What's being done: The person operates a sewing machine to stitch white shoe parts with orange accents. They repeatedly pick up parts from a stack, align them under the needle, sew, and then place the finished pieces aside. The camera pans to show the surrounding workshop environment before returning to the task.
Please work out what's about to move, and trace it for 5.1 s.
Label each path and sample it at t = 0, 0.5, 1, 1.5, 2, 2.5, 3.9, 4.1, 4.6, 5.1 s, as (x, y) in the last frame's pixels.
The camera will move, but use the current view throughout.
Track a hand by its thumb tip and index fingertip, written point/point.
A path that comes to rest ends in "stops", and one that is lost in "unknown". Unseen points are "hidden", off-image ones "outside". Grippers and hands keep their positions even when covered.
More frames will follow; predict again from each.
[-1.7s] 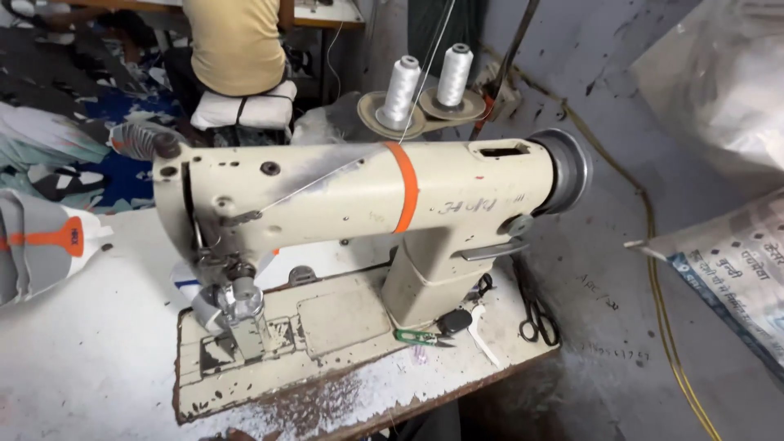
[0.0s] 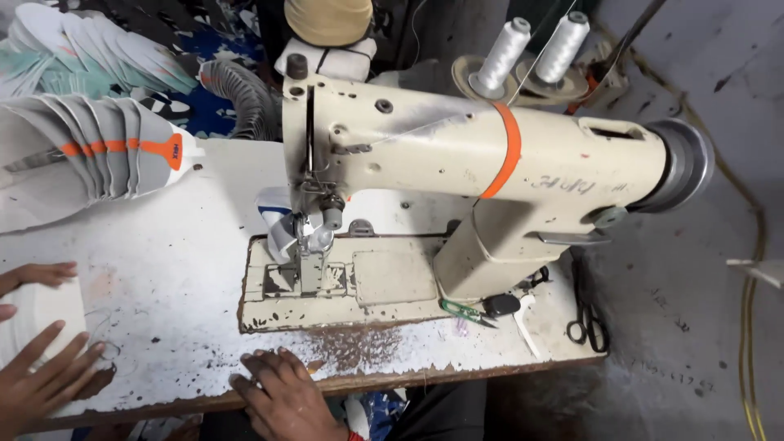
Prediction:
stack of white fabric pieces: (44, 321) (44, 321) (44, 321) (44, 321) (44, 321) (44, 321) (405, 342) (432, 289) (436, 278) (433, 273)
right hand: (254, 418)/(236, 380) (248, 424)/(230, 386) (246, 426)/(220, 394) (256, 409)/(247, 380) (247, 410)/(227, 374) (244, 410)/(225, 375) (386, 341)/(412, 298) (417, 299)/(442, 265) (435, 280)/(451, 260) (433, 278)/(442, 263)

